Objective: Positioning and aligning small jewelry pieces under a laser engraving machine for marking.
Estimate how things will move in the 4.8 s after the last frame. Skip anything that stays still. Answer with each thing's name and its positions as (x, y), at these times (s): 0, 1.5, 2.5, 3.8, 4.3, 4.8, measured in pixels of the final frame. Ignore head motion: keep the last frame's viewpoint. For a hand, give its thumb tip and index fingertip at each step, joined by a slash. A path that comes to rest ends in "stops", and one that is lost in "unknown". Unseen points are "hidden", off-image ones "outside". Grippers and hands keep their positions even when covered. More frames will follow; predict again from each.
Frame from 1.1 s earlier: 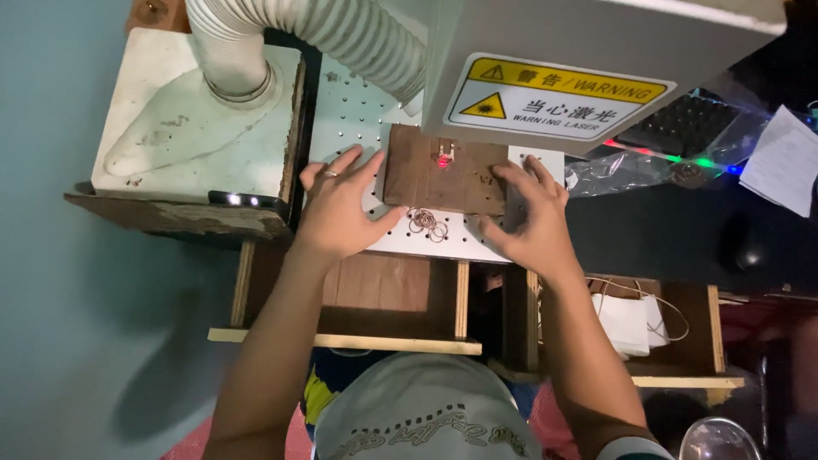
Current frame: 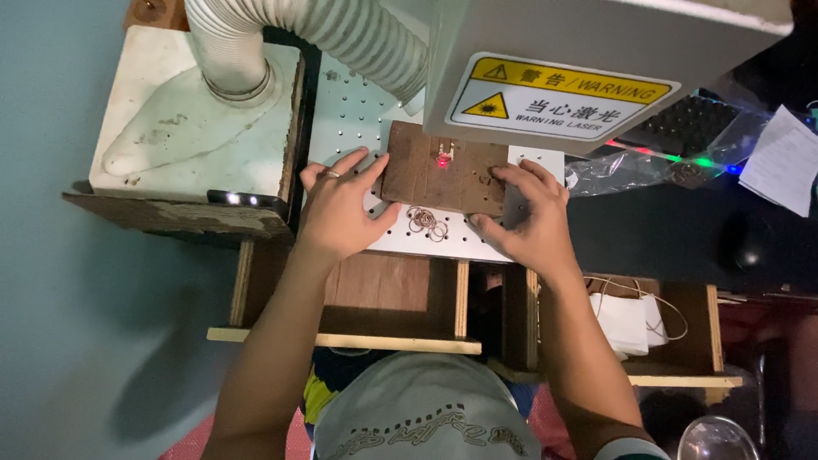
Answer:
small metal ring: hidden hidden hidden (451, 219) (448, 191) (445, 161)
left hand: (398, 204)/(384, 158) (397, 209)/(382, 159) (396, 211)/(392, 159) (396, 201)/(393, 170) (441, 190)/(441, 190) (434, 168)/(433, 155)
right hand: (475, 221)/(494, 173) (479, 225)/(497, 174) (449, 166)/(451, 145) (451, 223)/(457, 217) (448, 197)/(451, 195) (458, 164)/(457, 158)

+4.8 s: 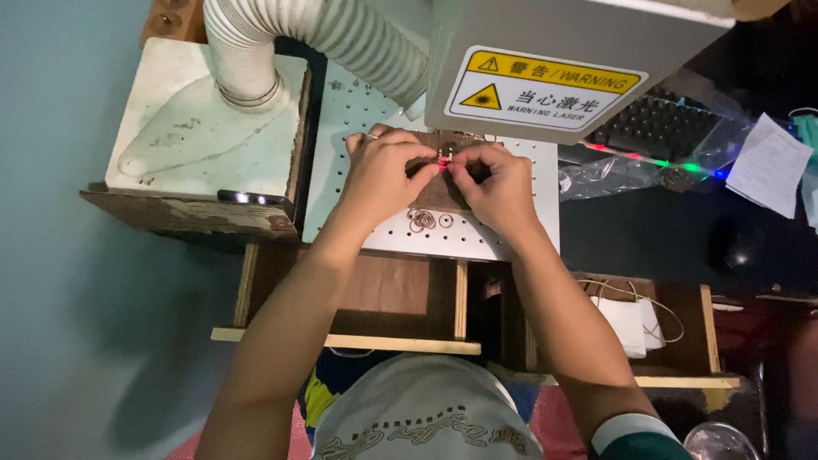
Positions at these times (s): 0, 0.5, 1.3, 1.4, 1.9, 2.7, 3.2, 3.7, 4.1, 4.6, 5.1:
left hand: (434, 170)/(433, 158) (433, 167)/(434, 162) (403, 215)/(384, 154) (400, 210)/(385, 161) (400, 208)/(387, 162) (401, 209)/(386, 163) (400, 209)/(386, 161) (400, 212)/(385, 161) (401, 211)/(385, 163) (400, 210)/(386, 162) (439, 234)/(435, 208)
right hand: (457, 166)/(455, 160) (454, 166)/(454, 161) (474, 225)/(493, 172) (476, 220)/(491, 171) (475, 222)/(492, 174) (473, 224)/(492, 174) (477, 225)/(495, 174) (512, 169)/(506, 138) (459, 146)/(456, 137) (457, 226)/(457, 224) (460, 225)/(451, 219)

